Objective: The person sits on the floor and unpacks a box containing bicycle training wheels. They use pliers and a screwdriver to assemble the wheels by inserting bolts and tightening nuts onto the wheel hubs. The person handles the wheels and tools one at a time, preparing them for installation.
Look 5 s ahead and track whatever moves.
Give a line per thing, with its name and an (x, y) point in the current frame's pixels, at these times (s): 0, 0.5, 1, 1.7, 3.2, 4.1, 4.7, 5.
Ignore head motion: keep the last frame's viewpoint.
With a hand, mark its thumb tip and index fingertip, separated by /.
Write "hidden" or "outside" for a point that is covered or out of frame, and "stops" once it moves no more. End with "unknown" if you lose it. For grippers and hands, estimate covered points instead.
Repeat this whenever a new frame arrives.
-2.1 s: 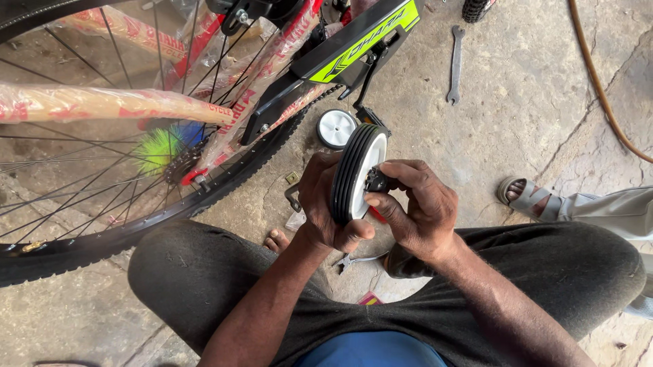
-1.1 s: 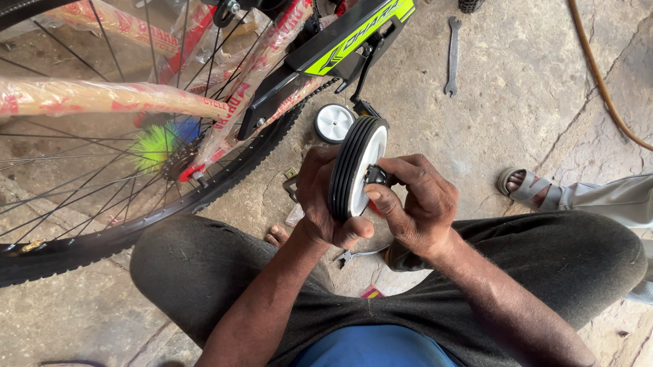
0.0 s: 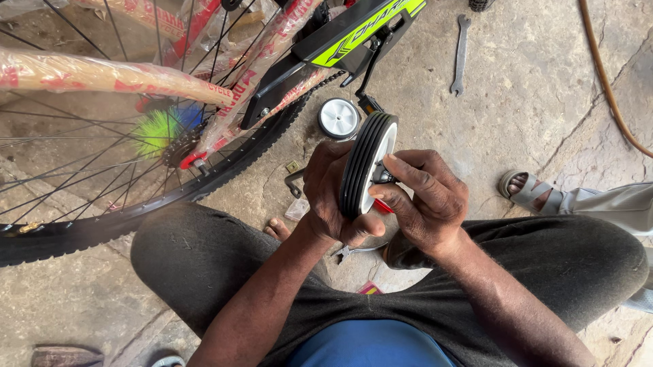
white training wheel with black hub cap: (368, 165) (372, 169) (379, 179) (385, 184) (373, 172) (285, 182) (221, 212) (221, 212)
left hand: (379, 231)/(373, 152) (385, 241)/(376, 157) (409, 227)/(383, 163) (407, 226)/(398, 180) (373, 212)/(365, 149) (295, 208)/(279, 190) (197, 172)/(190, 171) outside
right hand: (373, 196)/(389, 161) (377, 196)/(397, 161) (380, 205)/(404, 173) (400, 208)/(401, 128) (412, 108)/(399, 104) (327, 161)/(328, 156) (363, 130)/(363, 128) (367, 135)/(365, 136)

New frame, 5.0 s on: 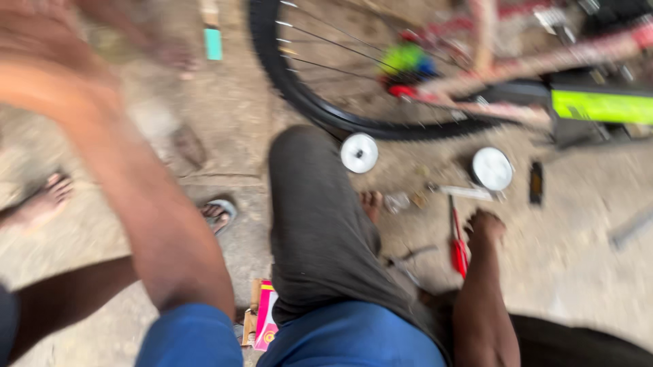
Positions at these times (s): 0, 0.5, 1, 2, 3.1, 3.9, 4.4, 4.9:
bent black metal bracket rod: hidden hidden hidden hidden (548, 213) (461, 178) (477, 173) (484, 177)
left hand: (166, 19)/(172, 20) (126, 121)/(126, 121) (170, 156)/(168, 156) (196, 187)/(189, 185) (446, 184)/(461, 161) (464, 183)/(454, 184) (477, 171)/(472, 174) (478, 177)/(483, 178)
right hand: (480, 205)/(477, 205) (477, 198)/(473, 198) (453, 197)/(451, 197) (451, 189)/(451, 189) outside (434, 218)/(438, 217) (416, 211)/(412, 202) (460, 194)/(460, 191)

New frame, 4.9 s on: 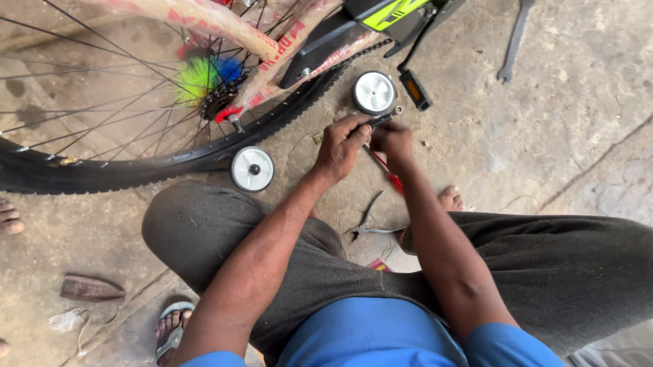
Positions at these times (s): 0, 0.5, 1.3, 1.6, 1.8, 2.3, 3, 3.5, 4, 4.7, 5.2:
white training wheel with black tyre: (374, 93) (374, 93) (374, 93) (374, 93) (374, 93) (374, 93) (387, 103) (398, 113) (388, 117) (372, 134) (345, 123)
bent black metal bracket rod: (373, 122) (372, 122) (363, 130) (361, 133) (358, 132) (357, 124) (358, 114) (369, 127) (367, 124) (310, 172) (307, 163)
left hand: (368, 128)/(375, 122) (365, 125)/(369, 124) (355, 130)/(361, 131) (357, 130)/(362, 134) (355, 132)/(361, 132) (357, 128)/(357, 115) (356, 117)/(359, 119) (366, 126)/(370, 127) (360, 123)/(366, 126) (356, 127)/(357, 143) (338, 122)/(347, 117)
right hand: (375, 133)/(373, 129) (391, 104)/(385, 107) (378, 121)/(373, 115) (373, 126)/(369, 118) (365, 129)/(365, 120) (383, 135)/(389, 127) (380, 128)/(381, 122) (434, 115)/(424, 113) (403, 139)/(398, 127) (401, 125)/(396, 129) (357, 160)/(350, 154)

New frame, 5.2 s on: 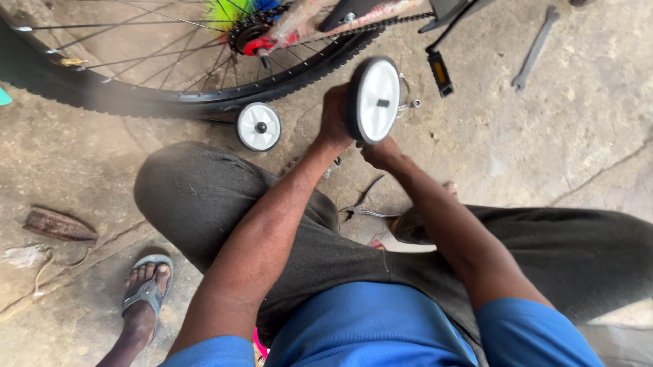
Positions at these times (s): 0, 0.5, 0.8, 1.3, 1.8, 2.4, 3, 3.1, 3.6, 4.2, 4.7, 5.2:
white training wheel with black tyre: (373, 101) (387, 115) (391, 110) (373, 104) (350, 111) (371, 104) (378, 103) (383, 107) (382, 109) (380, 111) (377, 106) (376, 105)
bent black metal bracket rod: (324, 135) (324, 123) (325, 120) hidden hidden (309, 128) (310, 120) (313, 122) (314, 122) (314, 122) (313, 123) (315, 128)
left hand: (369, 97)/(376, 96) (374, 93)/(372, 117) (376, 89)/(379, 114) (356, 85)/(365, 105) (342, 97)/(351, 104) (355, 82)/(363, 102) (366, 82)/(372, 105) (370, 82)/(376, 105) (371, 82)/(376, 106) (371, 84)/(378, 108) (369, 81)/(375, 105) (358, 72)/(364, 102)
right hand: (362, 147)/(357, 140) (339, 137)/(349, 117) (375, 128)/(378, 123) (393, 105)/(389, 104) (365, 119)/(365, 110) (352, 141)/(346, 131) (368, 144)/(370, 137) (384, 136)/(389, 126) (406, 105)/(405, 100) (394, 104)/(393, 102) (387, 103)/(386, 102) (389, 110)/(383, 105)

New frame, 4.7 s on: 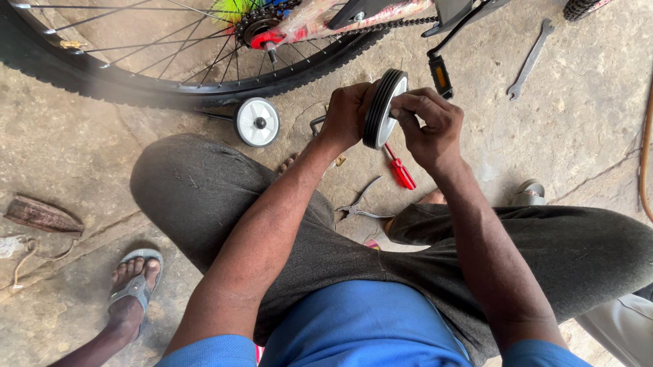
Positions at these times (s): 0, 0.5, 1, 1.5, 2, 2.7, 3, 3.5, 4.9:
white training wheel with black tyre: (385, 109) (382, 107) (343, 89) (347, 102) (354, 96) (372, 115) (372, 116) (357, 108) (353, 108)
bent black metal bracket rod: (317, 121) (319, 127) (321, 133) (320, 144) (320, 141) (329, 148) (328, 150) (323, 143) (319, 141)
steel pliers: (359, 206) (359, 206) (359, 206) (373, 183) (391, 154) (410, 126) (408, 118) (426, 109) (370, 167)
left hand: (377, 83)/(379, 108) (366, 73)/(368, 104) (341, 84)/(331, 73) (348, 93)/(341, 81) (361, 53)/(343, 80) (377, 69)/(353, 101) (377, 68)/(351, 102) (364, 84)/(351, 87) (354, 102)/(345, 90)
right hand: (394, 107)/(394, 106) (395, 114)/(389, 108) (373, 156)/(372, 142) (346, 224)/(338, 214) (402, 180)/(395, 139) (431, 128)/(396, 121) (434, 124)/(396, 114) (428, 136)/(415, 106) (374, 185)/(352, 169)

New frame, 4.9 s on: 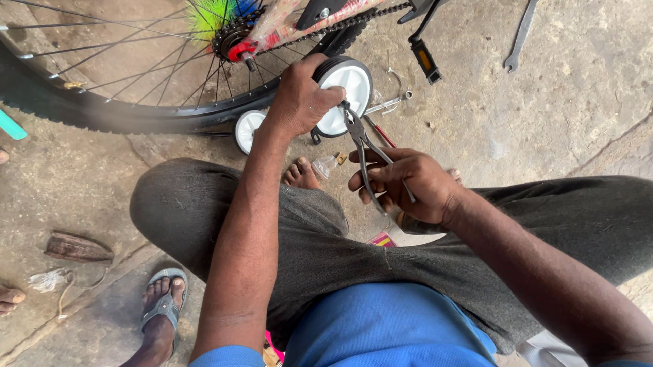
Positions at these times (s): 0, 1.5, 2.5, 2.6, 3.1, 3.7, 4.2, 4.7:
white training wheel with black tyre: (342, 96) (337, 72) (372, 79) (372, 77) (395, 104) (404, 105) (418, 96) (426, 96)
bent black metal bracket rod: (315, 136) (332, 150) (298, 115) (298, 113) (306, 118) hidden hidden hidden
steel pliers: (367, 151) (403, 133) (414, 106) (415, 106) (427, 142) (488, 178) (490, 105) (480, 88)
left hand: (341, 90)/(332, 80) (301, 55)/(317, 43) (376, 93)/(370, 88) (377, 97)/(368, 89) (401, 142)/(396, 110) (367, 98)/(386, 100) (379, 104)/(377, 71) (382, 99)/(396, 72)
right hand: (376, 168)/(352, 157) (414, 160)/(409, 129) (433, 129)/(431, 93) (432, 129)/(433, 92) (438, 163)/(431, 165) (441, 194)/(435, 172) (508, 139)/(513, 68) (524, 100)/(485, 55)

